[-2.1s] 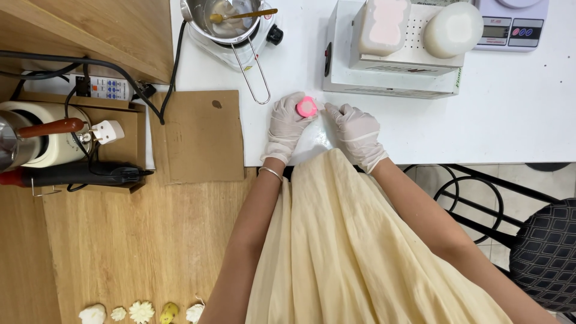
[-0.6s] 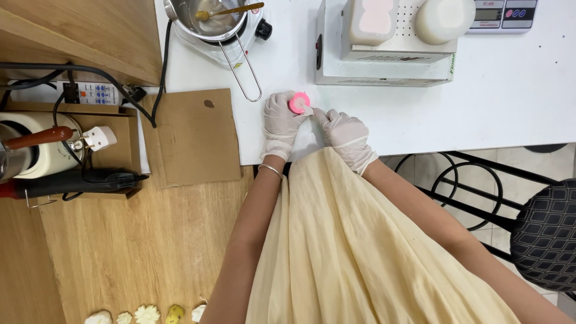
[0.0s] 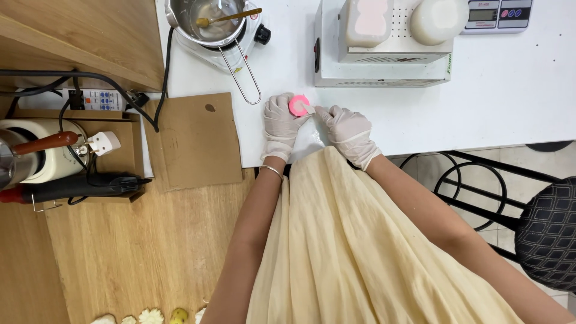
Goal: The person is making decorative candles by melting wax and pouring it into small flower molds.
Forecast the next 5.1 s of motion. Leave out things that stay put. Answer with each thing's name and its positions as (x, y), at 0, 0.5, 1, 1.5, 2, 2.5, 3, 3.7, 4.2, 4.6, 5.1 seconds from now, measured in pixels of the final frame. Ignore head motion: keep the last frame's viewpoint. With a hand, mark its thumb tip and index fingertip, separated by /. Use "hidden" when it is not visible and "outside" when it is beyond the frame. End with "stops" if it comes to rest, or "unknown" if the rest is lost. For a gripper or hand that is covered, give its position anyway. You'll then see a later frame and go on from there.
round pink silicone flower mold: (299, 105) (295, 106) (295, 106) (295, 106) (295, 106) (295, 106) (295, 106) (295, 106) (283, 119) (172, 42) (155, 83)
yellow-handled scraper with white blade: (321, 113) (336, 105) (343, 108) (338, 98) (345, 104) (344, 105) (347, 111) (327, 114) (332, 112) outside outside
small pale wax flower: (299, 105) (294, 106) (294, 106) (294, 106) (294, 106) (294, 106) (294, 106) (294, 106) (282, 119) (169, 40) (152, 80)
left hand: (311, 113)/(292, 96) (319, 116)/(291, 84) (307, 94)/(304, 90) (327, 81)/(327, 80) outside outside outside (296, 126)/(292, 84) (294, 127)/(280, 108) (192, 51)/(153, 12) (168, 87)/(131, 57)
right hand: (330, 122)/(317, 107) (337, 113)/(332, 100) (347, 114)/(343, 103) (344, 105)/(338, 94) (347, 111)/(344, 100) (347, 110)/(344, 100) (351, 114)/(347, 104) (332, 124)/(325, 107) (334, 124)/(327, 105) outside outside

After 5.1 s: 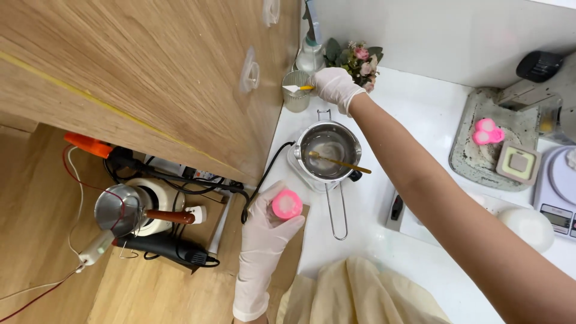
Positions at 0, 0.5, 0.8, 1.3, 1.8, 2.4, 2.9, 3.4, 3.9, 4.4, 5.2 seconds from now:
round pink silicone flower mold: (286, 204) (287, 216) (291, 245) (336, 258) (355, 235) (362, 237) (366, 239) (366, 238) (367, 232) (370, 229) (370, 225)
yellow-handled scraper with white blade: (307, 87) (418, 82) (419, 259) (377, 252) (403, 255) (396, 257) (403, 257) (400, 257) (406, 252) stops
ribbed glass cup: (297, 92) (383, 74) (392, 238) (368, 228) (387, 241) stops
small pale wax flower: (286, 203) (287, 215) (291, 245) (337, 259) (356, 234) (363, 237) (367, 239) (368, 238) (368, 231) (370, 228) (369, 224)
left hand: (302, 219)/(282, 185) (305, 230)/(282, 198) (311, 259)/(287, 227) (350, 275)/(331, 238) (367, 242)/(353, 222) (375, 247)/(360, 223) (378, 254)/(365, 227) (376, 250)/(369, 225) (375, 245)/(370, 218) (376, 239)/(374, 216) (376, 236)/(374, 211)
right hand: (314, 96)/(312, 91) (410, 82)/(409, 75) (427, 244)/(413, 240) (388, 245)/(374, 238) (400, 258)/(396, 243) (395, 259)/(391, 245) (401, 258)/(396, 247) (401, 259)/(395, 247) (404, 254)/(399, 242) (407, 249)/(399, 236) (406, 250)/(398, 236)

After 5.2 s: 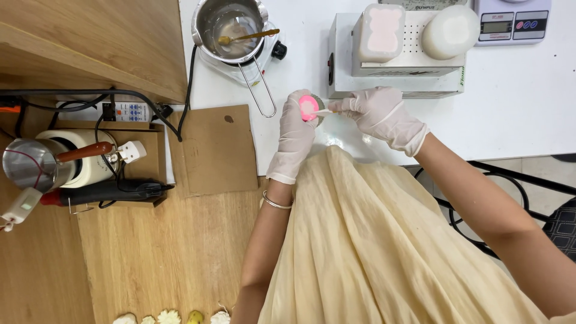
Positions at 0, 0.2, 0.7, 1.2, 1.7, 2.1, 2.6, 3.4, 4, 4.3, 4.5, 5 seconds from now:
round pink silicone flower mold: (308, 108) (309, 106) (308, 105) (302, 102) (327, 108) (327, 114) (336, 119) (343, 111) (346, 95) (348, 89) (342, 90) (324, 80)
yellow-handled scraper with white blade: (336, 111) (336, 117) (335, 107) (350, 110) (360, 117) (367, 122) stops
small pale wax flower: (307, 107) (309, 106) (309, 104) (302, 101) (327, 108) (327, 115) (336, 120) (342, 111) (345, 94) (347, 88) (343, 88) (323, 80)
left hand: (317, 117)/(306, 91) (321, 117)/(305, 91) (310, 112)/(304, 90) (321, 112)/(298, 89) (313, 99)/(319, 94) (315, 103)/(319, 97) (318, 104)/(328, 101) (327, 97)/(330, 93) (331, 81)/(333, 81) (332, 76)/(332, 77) (332, 77)/(329, 77) (303, 71)/(312, 68)
right hand: (342, 115)/(332, 105) (341, 121)/(332, 112) (343, 116)/(329, 107) (349, 118)/(343, 109) (358, 110)/(355, 99) (341, 107)/(330, 107) (352, 108)/(337, 112) (357, 101)/(350, 98) (358, 86)/(354, 81) (357, 79)/(354, 75) (350, 81)/(345, 74) (330, 73)/(335, 66)

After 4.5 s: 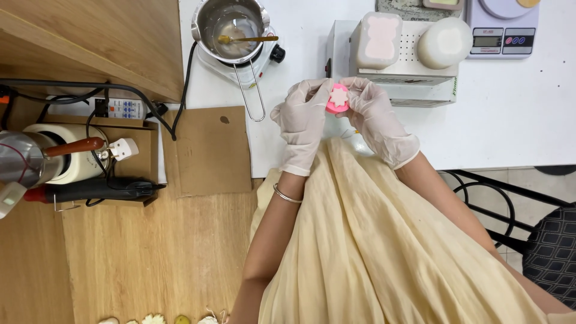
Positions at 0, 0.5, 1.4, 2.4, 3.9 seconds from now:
round pink silicone flower mold: (337, 98) (321, 87) (335, 49) (377, 32) (411, 91)
small pale wax flower: (338, 96) (319, 88) (300, 104) (322, 108) (370, 67)
left hand: (328, 86)/(325, 85) (300, 79)/(309, 76) (279, 82)/(317, 70) (292, 76)/(343, 73) (320, 25)/(397, 23)
right hand: (346, 90)/(341, 83) (326, 82)/(332, 74) (352, 46)/(342, 41) (385, 38)/(358, 25) (423, 98)/(415, 88)

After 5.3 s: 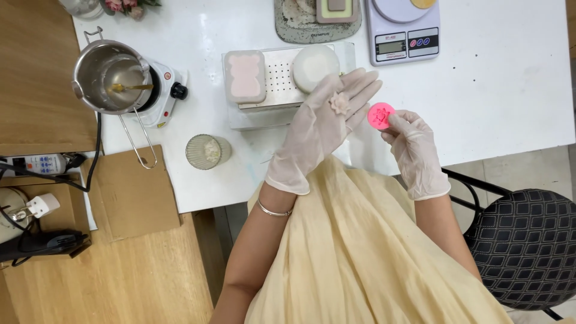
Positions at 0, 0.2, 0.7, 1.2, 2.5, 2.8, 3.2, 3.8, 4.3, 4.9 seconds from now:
round pink silicone flower mold: (381, 116) (385, 107) (404, 104) (419, 83) (425, 76) (436, 73) (438, 76) (442, 77) (438, 75) (436, 79)
small pale wax flower: (339, 103) (346, 112) (373, 113) hidden (384, 85) hidden hidden hidden hidden hidden
left hand: (329, 81)/(365, 77) (353, 115)/(371, 85) (387, 111)/(382, 102) (416, 88)/(403, 90) (424, 79)/(398, 63) (430, 81)/(429, 72) (443, 83)/(429, 78) (438, 71)/(430, 81) (437, 77)/(428, 77) (432, 80)/(421, 83)
right hand: (394, 115)/(393, 115) (401, 105)/(400, 104) (414, 103)/(413, 101) (430, 80)/(423, 80) (437, 78)/(429, 78) (444, 74)/(432, 83) (447, 77)/(434, 77) (448, 75)/(436, 76) (448, 76)/(434, 76) (444, 82)/(437, 79)

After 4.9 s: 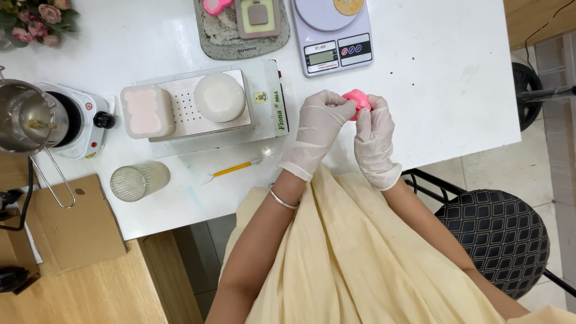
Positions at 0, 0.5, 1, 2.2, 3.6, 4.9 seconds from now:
round pink silicone flower mold: (356, 103) (355, 101) (366, 91) (359, 129) (359, 123) (359, 123)
small pale wax flower: hidden hidden (329, 108) (323, 20) (316, 13) (316, 13)
left hand: (354, 103)/(347, 105) (352, 103)/(345, 107) (334, 92)/(341, 97) outside outside (82, 218)/(94, 179)
right hand: (363, 106)/(359, 101) (359, 104)/(361, 101) (364, 99)/(378, 92) (367, 127)/(372, 123) (359, 129)/(365, 124) (300, 166)/(300, 162)

